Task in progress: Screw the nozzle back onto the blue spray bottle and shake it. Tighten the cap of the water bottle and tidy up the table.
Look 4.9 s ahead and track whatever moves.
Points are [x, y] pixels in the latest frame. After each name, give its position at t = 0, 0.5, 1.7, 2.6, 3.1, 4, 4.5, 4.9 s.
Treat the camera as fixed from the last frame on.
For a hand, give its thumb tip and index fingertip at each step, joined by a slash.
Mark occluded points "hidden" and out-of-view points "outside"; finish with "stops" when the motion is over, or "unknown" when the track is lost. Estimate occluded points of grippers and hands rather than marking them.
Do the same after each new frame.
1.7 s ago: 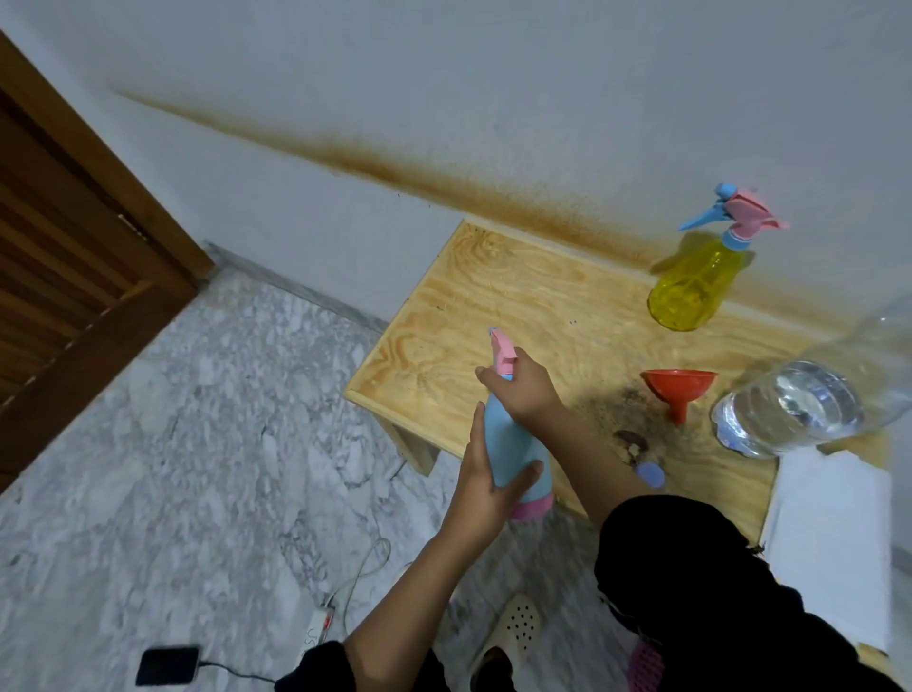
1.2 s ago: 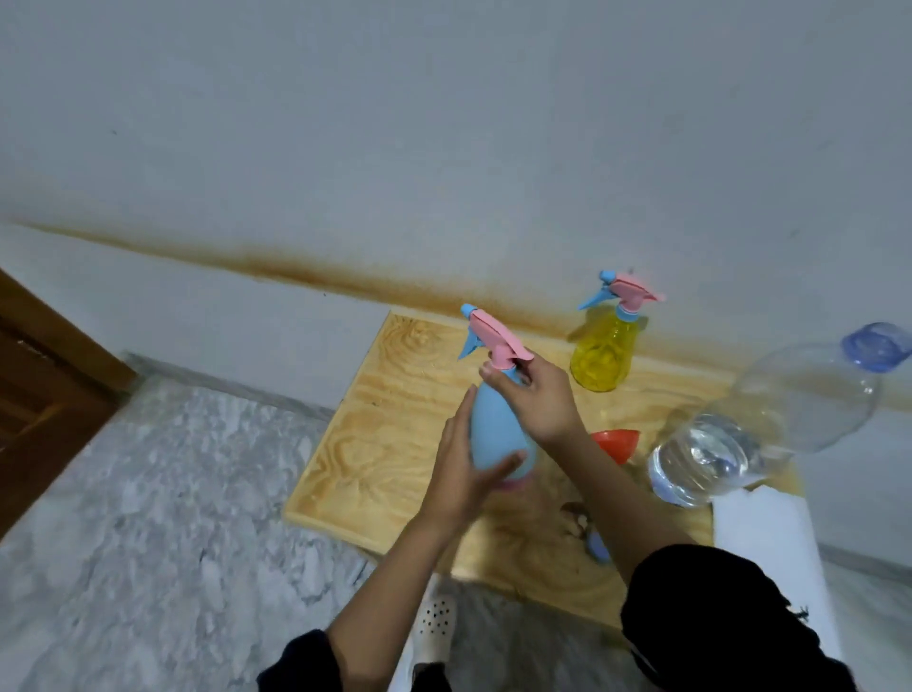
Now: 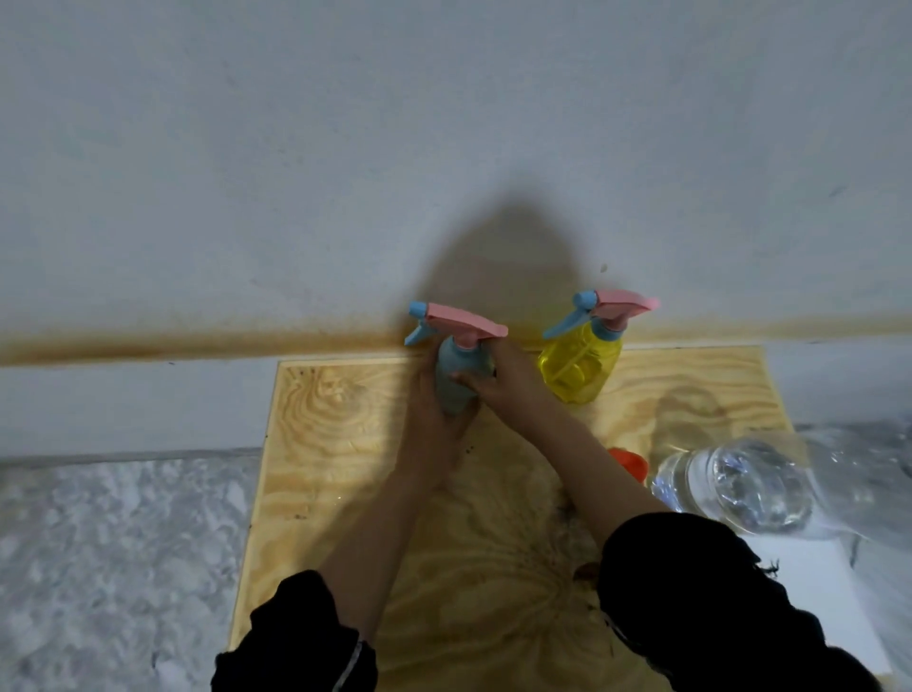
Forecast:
blue bottle cap: hidden hidden [635, 614] outside outside outside outside outside
clear plastic water bottle: [805, 482] [805, 482] [805, 482] [824, 487] [818, 484] [810, 480] stops
left hand: [480, 391]/[440, 343] [459, 393]/[433, 344] outside/[905, 367] outside outside outside outside outside
right hand: [463, 364]/[462, 334] [455, 366]/[479, 323] [639, 612]/[647, 572] outside outside outside outside outside

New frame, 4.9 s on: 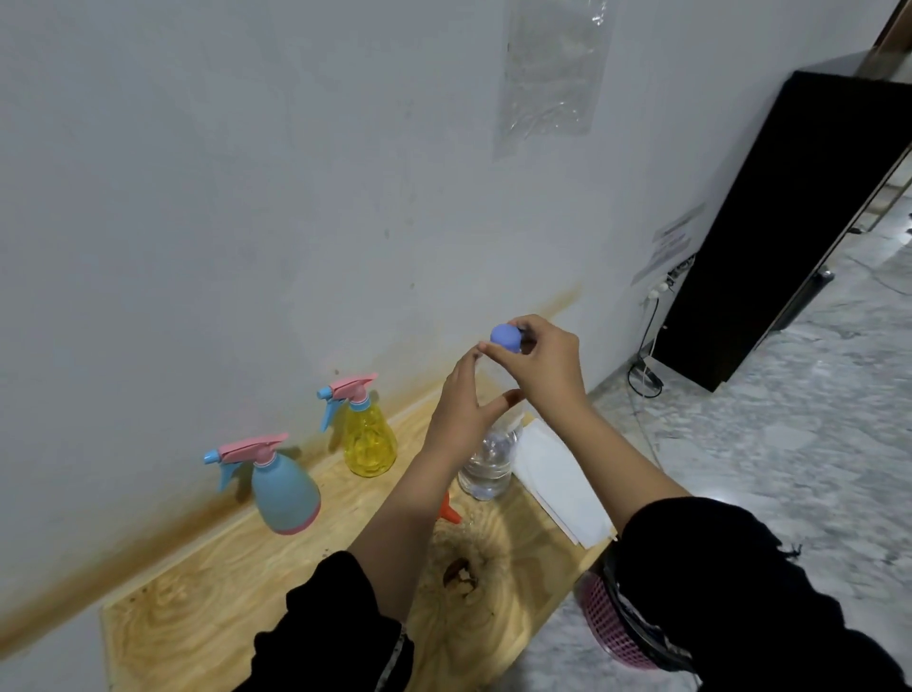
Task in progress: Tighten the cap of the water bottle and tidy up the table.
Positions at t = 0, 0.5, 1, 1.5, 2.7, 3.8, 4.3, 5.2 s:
blue bottle cap: [506, 338] [501, 338] [509, 335] [505, 339] [481, 267] [466, 258] stops
clear plastic water bottle: [493, 421] [490, 418] [497, 409] [497, 407] [477, 328] [463, 322] stops
red funnel: [447, 508] [447, 508] [447, 508] [452, 499] [439, 418] [427, 416] stops
left hand: [520, 386]/[487, 343] [515, 395]/[488, 340] [512, 444]/[461, 380] [450, 505]/[466, 469] [453, 412]/[426, 409] [437, 408]/[410, 409] [457, 422]/[431, 416] [547, 431]/[544, 432]
right hand: [480, 341]/[500, 332] [487, 342]/[493, 329] [494, 358]/[506, 328] [484, 460]/[501, 393] [468, 363]/[480, 326] [458, 357]/[463, 323] [502, 370]/[502, 339] [592, 456]/[589, 457]

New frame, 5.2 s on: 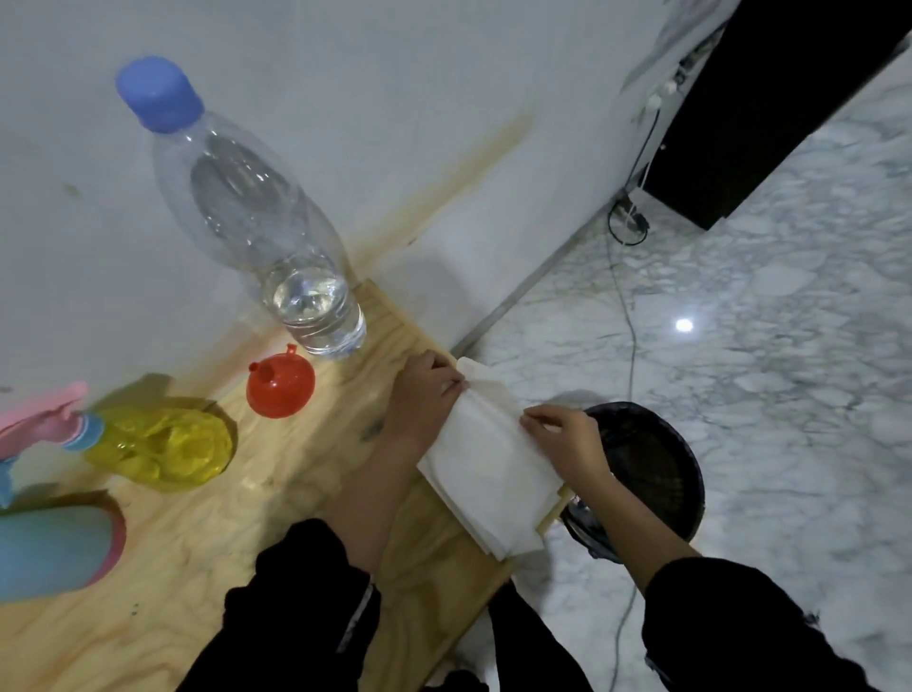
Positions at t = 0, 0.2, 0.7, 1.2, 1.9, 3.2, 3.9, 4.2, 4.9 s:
white paper tissue: [487, 449] [489, 442] [397, 439] [99, 617] outside outside outside outside outside
left hand: [462, 382]/[458, 381] [453, 382]/[453, 375] [319, 421]/[321, 397] outside outside outside outside outside outside
right hand: [524, 418]/[522, 415] [525, 415]/[523, 408] [451, 396]/[438, 379] [122, 526]/[89, 533] outside outside/[6, 690] outside outside outside

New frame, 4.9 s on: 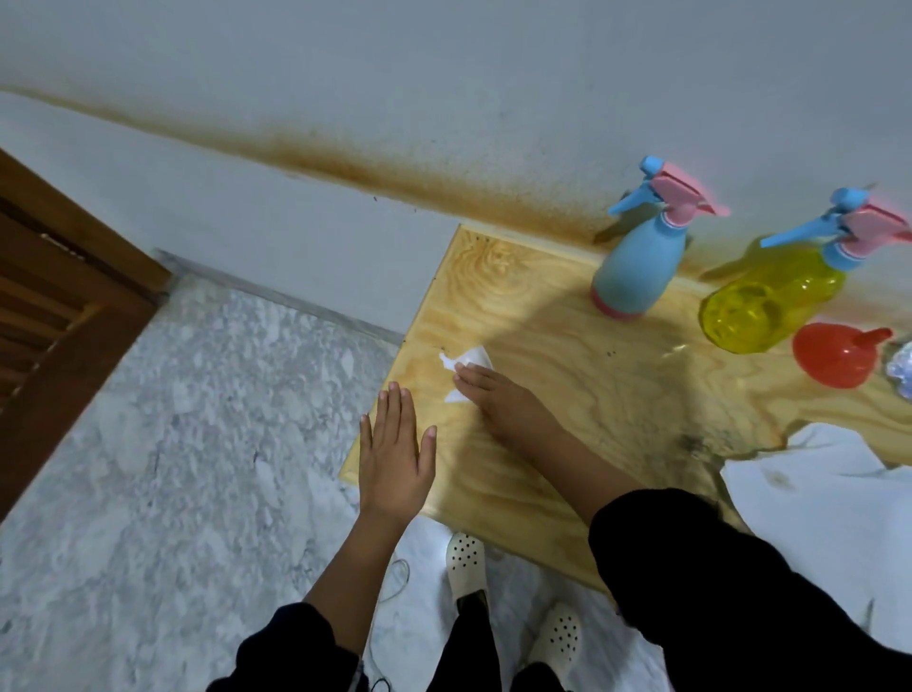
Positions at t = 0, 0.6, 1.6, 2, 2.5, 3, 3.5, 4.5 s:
white paper tissue: [467, 371] [494, 439] [485, 297] [398, 360] [503, 381] [562, 423] outside outside
left hand: [430, 428]/[401, 389] [439, 434]/[402, 394] [438, 437]/[403, 392] [438, 438]/[404, 401] [442, 446]/[408, 404] [560, 444]/[553, 397] outside outside
right hand: [491, 404]/[460, 389] [516, 471]/[486, 455] [493, 318]/[470, 309] [435, 380]/[404, 369] [520, 411]/[502, 403] [599, 430]/[573, 423] outside outside

